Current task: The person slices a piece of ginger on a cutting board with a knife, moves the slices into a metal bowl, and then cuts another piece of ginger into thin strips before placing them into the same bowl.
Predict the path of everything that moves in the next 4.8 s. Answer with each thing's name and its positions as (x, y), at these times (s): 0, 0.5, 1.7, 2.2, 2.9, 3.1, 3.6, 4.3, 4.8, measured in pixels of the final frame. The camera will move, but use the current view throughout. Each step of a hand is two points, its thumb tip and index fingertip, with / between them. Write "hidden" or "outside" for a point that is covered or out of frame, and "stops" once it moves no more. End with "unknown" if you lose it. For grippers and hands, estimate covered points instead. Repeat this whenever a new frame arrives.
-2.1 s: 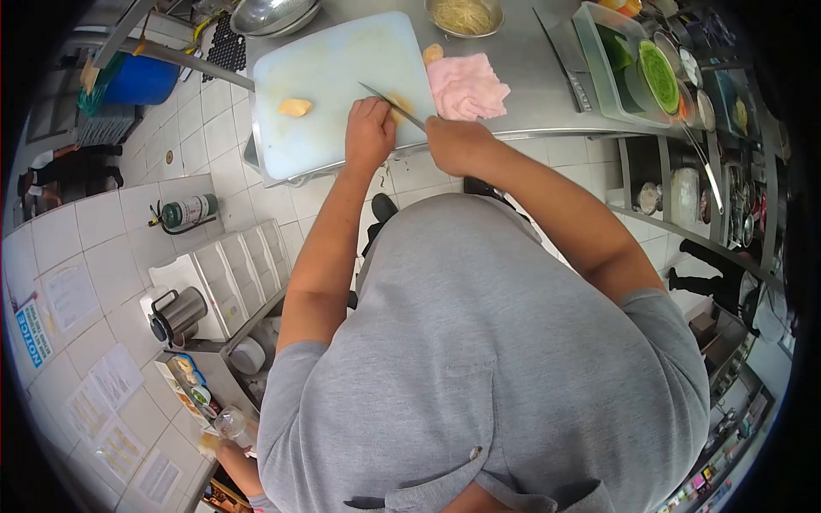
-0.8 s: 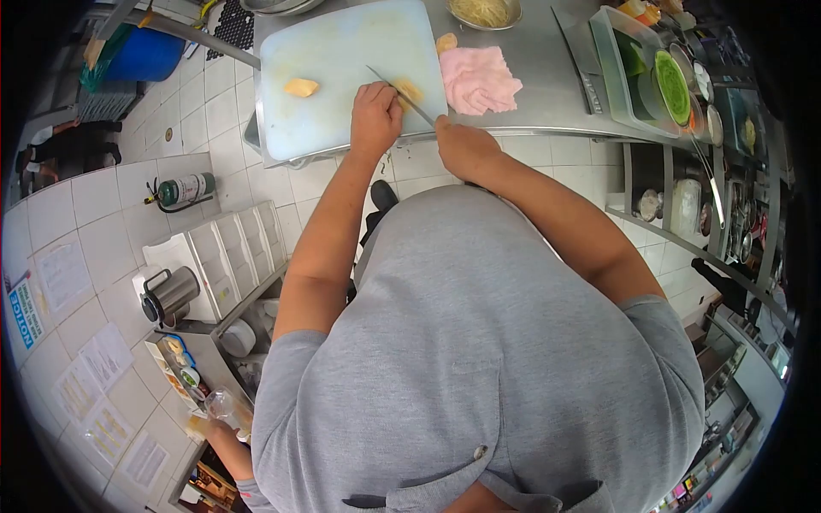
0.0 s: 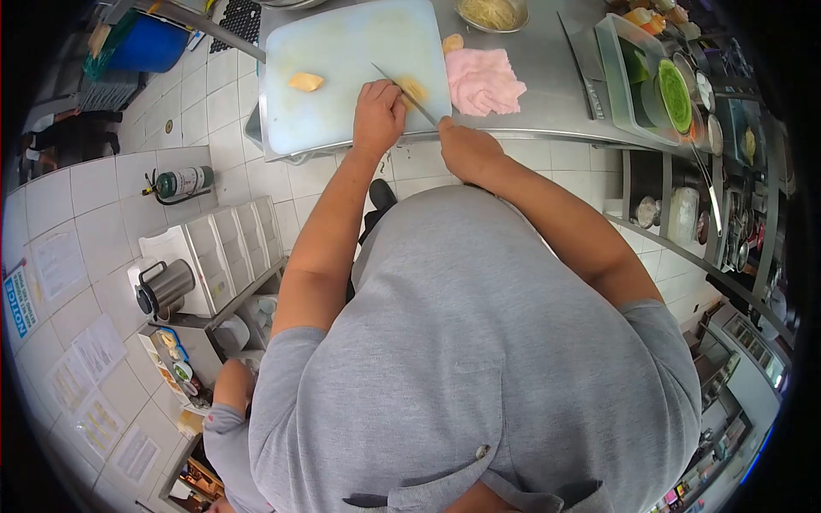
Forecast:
left hand: (398, 97)/(400, 92) (397, 99)/(399, 94) (391, 101)/(394, 94) (389, 101)/(391, 94) stops
right hand: (454, 143)/(452, 133) (448, 136)/(448, 128) (446, 133)/(445, 126) (448, 131)/(448, 124) (442, 131)/(446, 122) (447, 143)/(452, 133) (444, 137)/(447, 128) (449, 147)/(453, 136) (445, 139)/(448, 129)

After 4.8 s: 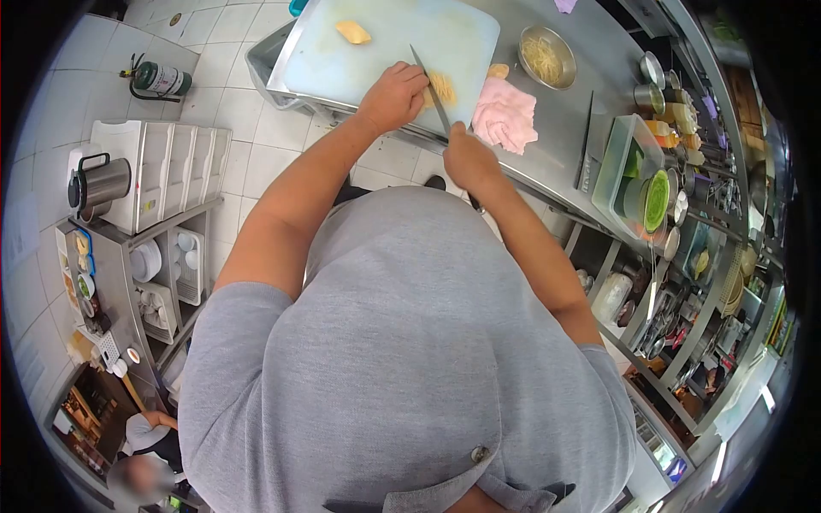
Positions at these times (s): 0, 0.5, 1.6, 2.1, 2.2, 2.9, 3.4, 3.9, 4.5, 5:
sliced yellow ginger: (436, 91) (436, 92) (433, 91) (434, 92) (435, 90) (433, 92) (415, 95) stops
left hand: (418, 93)/(424, 85) (418, 92)/(423, 84) (416, 93)/(422, 85) (417, 93)/(422, 84) (417, 91)/(422, 83) (417, 90)/(420, 83) (392, 82)/(395, 70) (404, 73)/(406, 68) outside (393, 93)/(394, 79)

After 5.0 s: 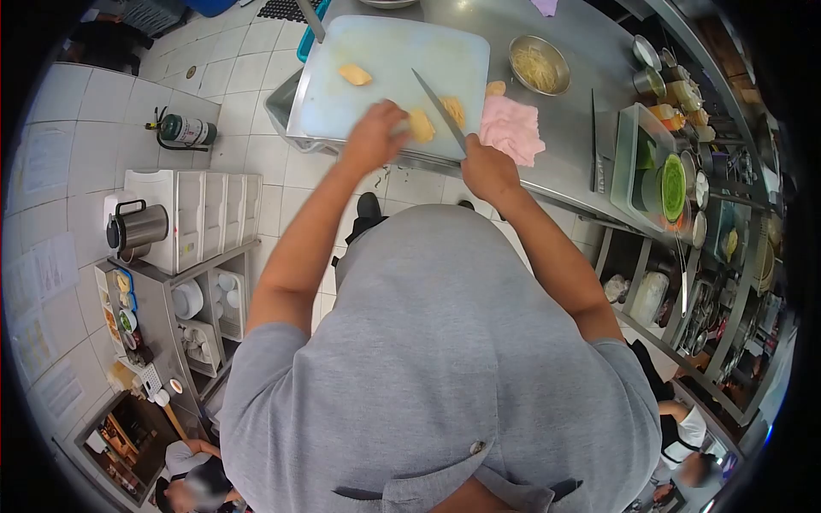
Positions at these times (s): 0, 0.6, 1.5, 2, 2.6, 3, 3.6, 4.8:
kitchen knife with black handle: (446, 117) (445, 128) (439, 125) (440, 128) (433, 122) stops
left hand: (399, 127)/(397, 114) (424, 124)/(427, 119) stops

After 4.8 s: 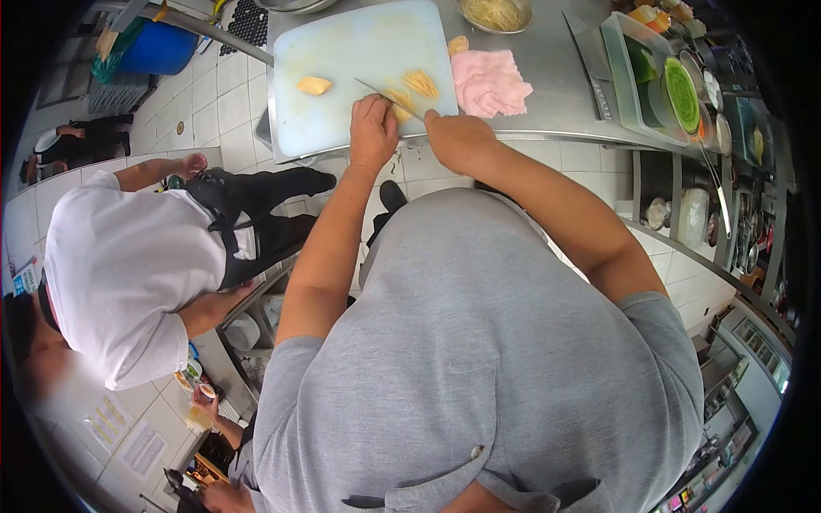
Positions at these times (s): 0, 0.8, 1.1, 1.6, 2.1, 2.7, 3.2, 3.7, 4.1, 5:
kitchen knife with black handle: (402, 108) (383, 76) (384, 77) (392, 91) (401, 109) (403, 112) (402, 112) (400, 110) (403, 111) (413, 99)
sliced yellow ginger: (400, 105) (385, 82) (391, 83) (398, 95) (396, 104) (397, 105) (397, 105) (396, 106) (396, 105) (409, 91)
left hand: (392, 112)/(391, 104) (381, 94)/(378, 82) (387, 102)/(381, 88) (392, 109)/(389, 97) (389, 115)/(387, 106) (389, 116)/(387, 105) (389, 116)/(387, 107) (388, 118)/(386, 107) (389, 119)/(386, 108) (402, 111)/(397, 98)
right hand: (441, 135)/(442, 132) (428, 104)/(426, 94) (432, 106)/(430, 94) (435, 121)/(432, 112) (440, 137)/(442, 135) (442, 136)/(443, 134) (442, 141)/(442, 136) (443, 137)/(444, 134) (443, 136)/(444, 131) (461, 128)/(457, 119)

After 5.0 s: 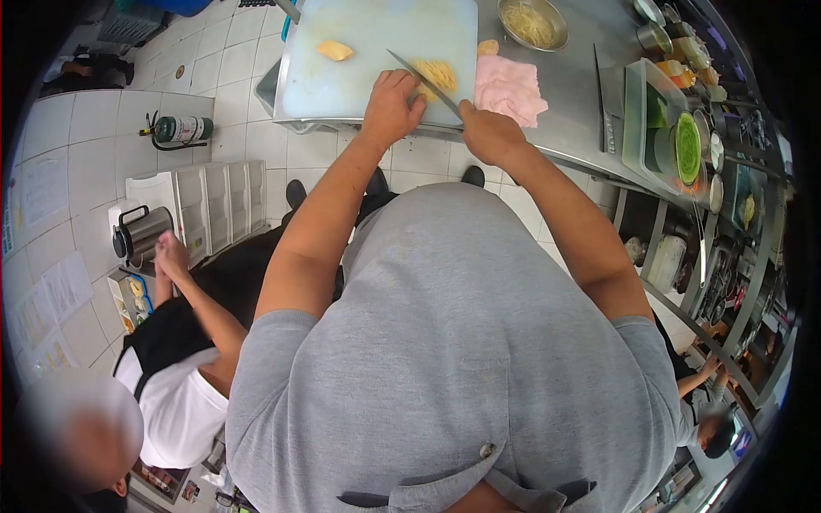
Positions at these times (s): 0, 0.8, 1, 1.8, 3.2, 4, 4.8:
left hand: (420, 97)/(418, 83) (421, 94)/(420, 84) (420, 95)/(419, 85) (418, 96)/(416, 86) (416, 99)/(415, 88) (414, 100)/(415, 90) (401, 90)/(402, 86)

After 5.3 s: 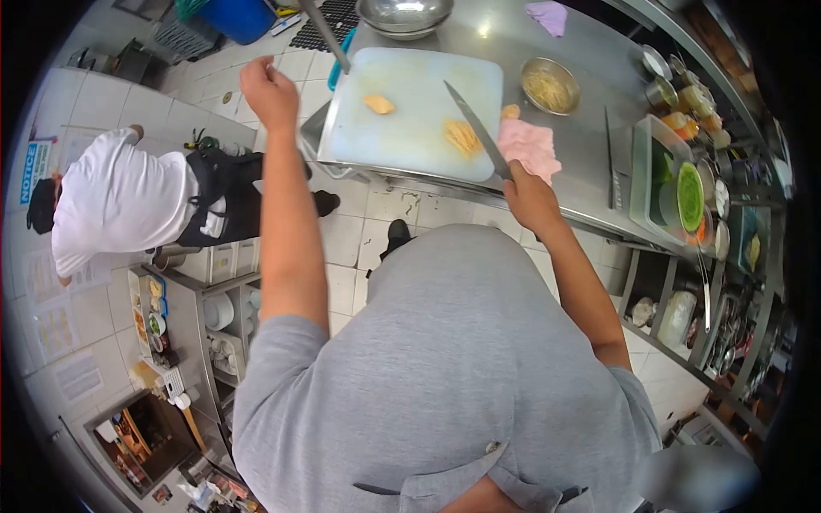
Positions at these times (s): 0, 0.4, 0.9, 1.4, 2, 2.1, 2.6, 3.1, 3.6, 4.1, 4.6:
kitchen knife with black handle: (480, 130) (480, 135) (505, 168) (528, 158) (527, 167) (526, 171) (530, 176) (496, 164) (483, 172) (486, 161) (582, 187)
sliced yellow ginger: (462, 139) (468, 136) (470, 140) (468, 137) (463, 140) (457, 137) (463, 143) (463, 138) (499, 120) (531, 106) (559, 95)
left hand: (283, 72)/(278, 62) (454, 148)/(453, 117) (481, 160)/(480, 132) (466, 145)/(459, 111) (473, 149)/(468, 113) (473, 148)/(468, 111) (478, 153)/(480, 126) (469, 139)/(447, 106) (484, 132)/(466, 111) (475, 103)/(471, 90) (567, 64)/(557, 60)
right hand: (508, 183)/(511, 172) (506, 184)/(506, 160) (533, 211)/(535, 188) (560, 213)/(558, 202) (540, 223)/(539, 211) (538, 226)/(537, 216) (536, 231)/(536, 218) (514, 215)/(514, 205) (501, 198)/(492, 193) (499, 179)/(489, 173) (584, 240)/(574, 228)

